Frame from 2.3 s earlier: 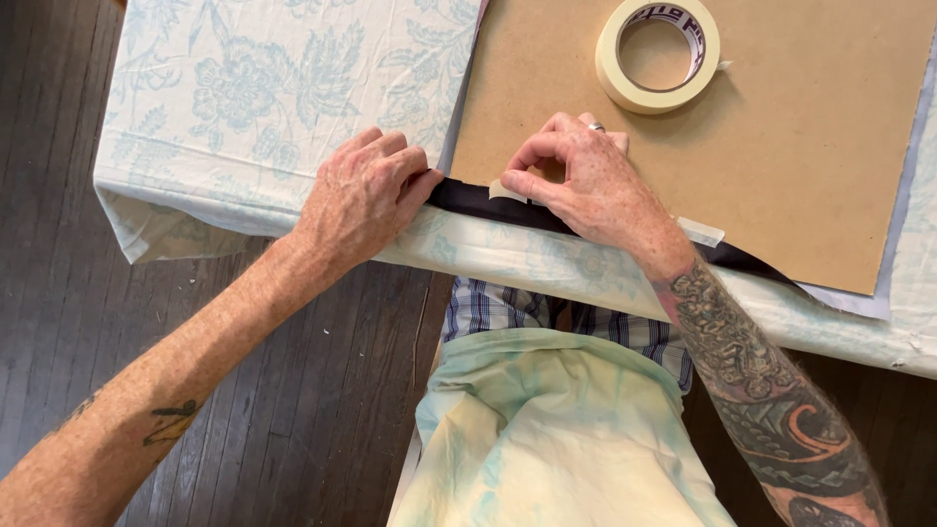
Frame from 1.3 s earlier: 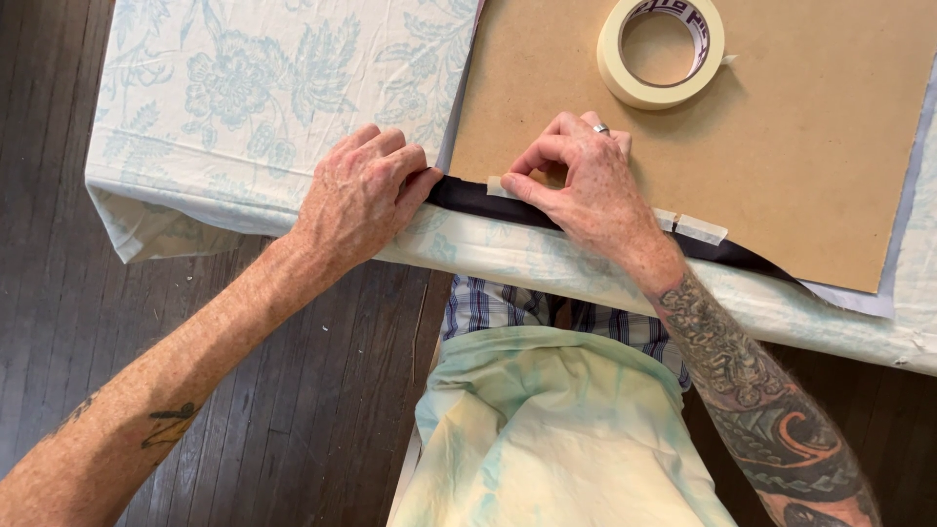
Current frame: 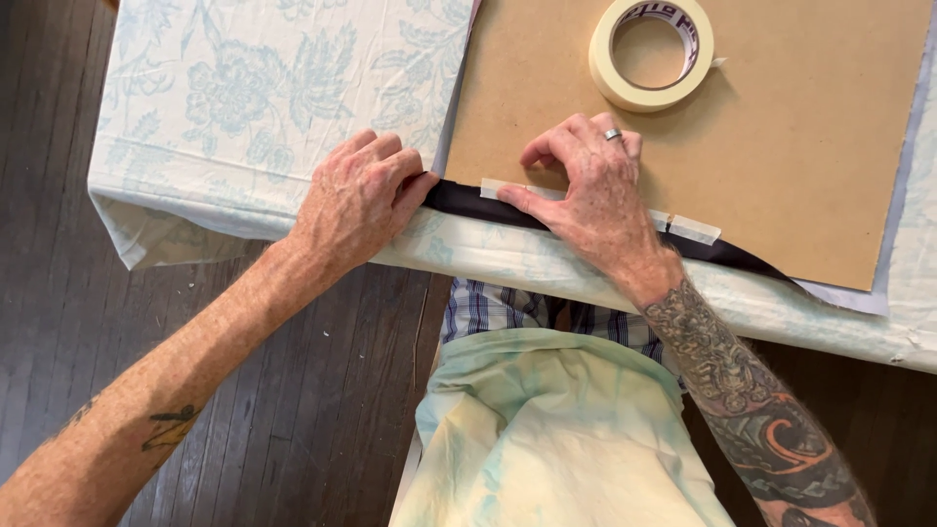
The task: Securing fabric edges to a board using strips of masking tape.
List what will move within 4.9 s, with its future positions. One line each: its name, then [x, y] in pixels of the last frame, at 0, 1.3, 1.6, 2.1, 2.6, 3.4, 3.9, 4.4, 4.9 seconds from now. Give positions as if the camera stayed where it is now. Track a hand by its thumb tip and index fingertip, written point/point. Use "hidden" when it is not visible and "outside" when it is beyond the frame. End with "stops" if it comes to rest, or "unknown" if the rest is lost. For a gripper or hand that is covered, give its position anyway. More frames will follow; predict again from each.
black fabric: [549, 220] [582, 221] [581, 220] [580, 222] [578, 225] [584, 230] [586, 230] [587, 231] [597, 227]
left hand: [429, 174]/[406, 186] [496, 188]/[495, 185] [494, 186]/[491, 184] [488, 202]/[484, 185] [438, 210]/[448, 199] [427, 212]/[438, 203] [421, 204]/[438, 206] [439, 208]/[453, 186] [490, 187]/[486, 186]
right hand: [502, 185]/[530, 164] [519, 192]/[523, 176] [505, 192]/[527, 193] stops

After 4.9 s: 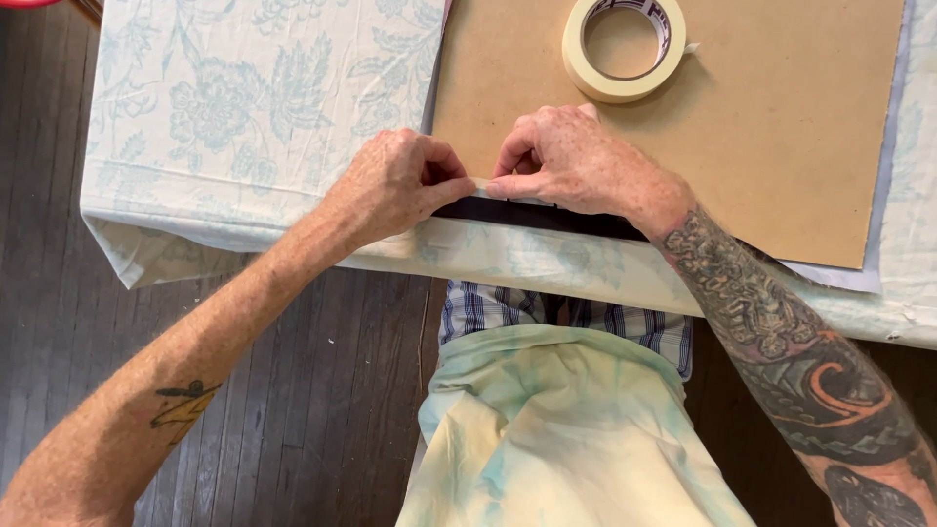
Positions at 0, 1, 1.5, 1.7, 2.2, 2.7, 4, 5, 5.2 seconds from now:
left hand: [469, 189]/[466, 189] [470, 183]/[451, 190] [472, 185]/[450, 187] [471, 184]/[450, 189] [468, 191]/[445, 187] [468, 198]/[424, 177] [471, 248]/[461, 225] [629, 116]/[656, 43] [636, 99]/[659, 45]
right hand: [484, 192]/[504, 197] [479, 193]/[522, 195] [479, 191]/[515, 192] [482, 191]/[514, 190] [494, 197]/[507, 154] [502, 188]/[510, 166] [500, 166]/[515, 176] [668, 96]/[685, 22] [675, 67]/[682, 5]

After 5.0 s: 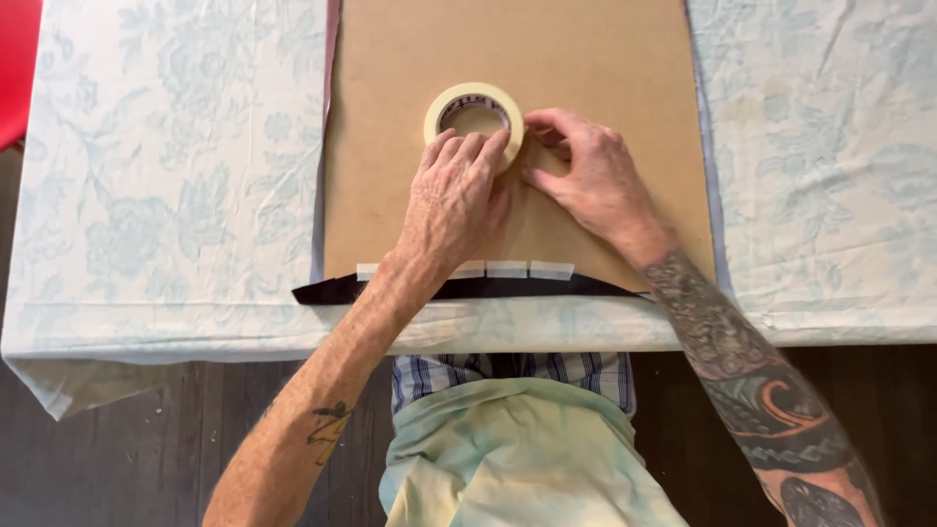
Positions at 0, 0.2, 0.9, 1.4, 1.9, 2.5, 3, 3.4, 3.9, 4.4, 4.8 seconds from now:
roll of masking tape: [473, 126] [475, 126] [515, 177] [518, 152] [500, 149] [500, 158] stops
black fabric: [476, 288] [476, 288] [476, 288] [476, 288] [476, 288] [415, 290] [423, 291] [456, 290] [464, 288] [473, 288] [503, 286]
strip of masking tape: hidden hidden hidden [564, 211] [681, 313] [609, 319] [612, 290] [711, 235] [699, 266] [717, 234] [727, 229]
left hand: [504, 193]/[506, 136] [506, 179]/[511, 136] [560, 199]/[565, 193] [549, 169]/[546, 168] [540, 186]/[559, 121] [560, 293]/[588, 275] [597, 276]/[602, 275] [603, 294]/[602, 289] [596, 298]/[600, 299] [604, 278]/[600, 284] [676, 386]/[701, 321]
right hand: [524, 176]/[521, 120] [527, 152]/[517, 106] [567, 200]/[571, 181] [572, 206]/[577, 201] [680, 320]/[715, 237] [603, 322]/[612, 298] [620, 295]/[627, 269] [699, 300]/[739, 235] [708, 302]/[728, 260] [712, 286]/[767, 208] [713, 283]/[772, 206]

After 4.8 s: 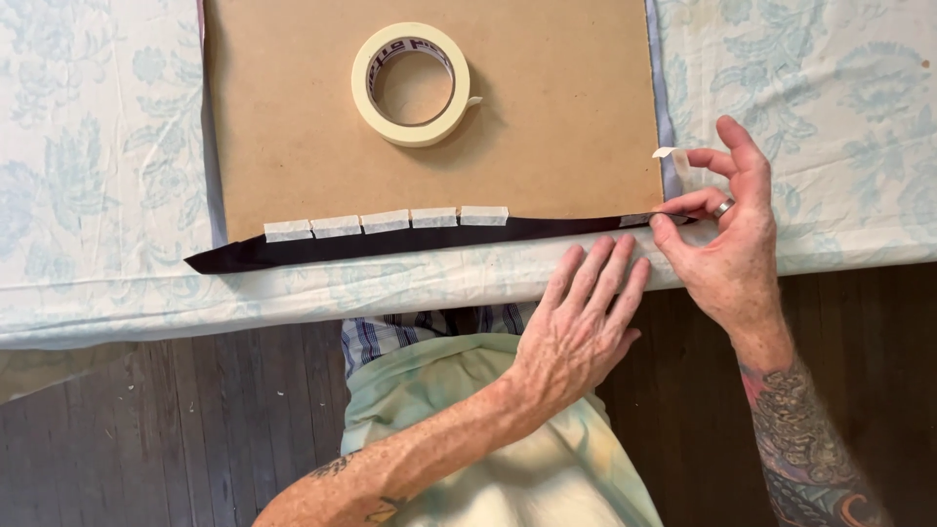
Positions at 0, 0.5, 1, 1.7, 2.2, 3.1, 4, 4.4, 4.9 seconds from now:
strip of masking tape: [671, 155] [683, 146] [630, 211] [531, 221] [527, 222] [527, 220] [534, 216] stops
left hand: [625, 329]/[646, 261] [638, 324]/[655, 243] [647, 321]/[659, 243] [634, 315]/[661, 248] [634, 311]/[660, 251] [640, 318]/[659, 260] [638, 326]/[663, 259] stops
right hand: [657, 218]/[719, 124] [662, 215]/[734, 117] [637, 206]/[645, 170] [529, 218]/[545, 223] [521, 218]/[540, 224] [518, 221]/[537, 218] [531, 225]/[541, 191] [565, 211]/[555, 175] [523, 226]/[525, 172]

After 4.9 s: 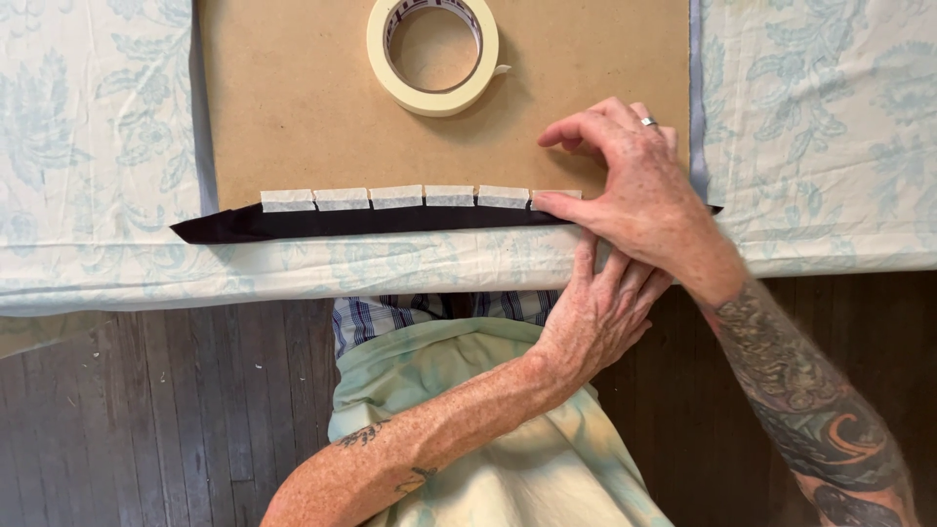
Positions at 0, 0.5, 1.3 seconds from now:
right hand: [541, 207]/[548, 149] [579, 209]/[584, 172] [573, 211]/[571, 198]

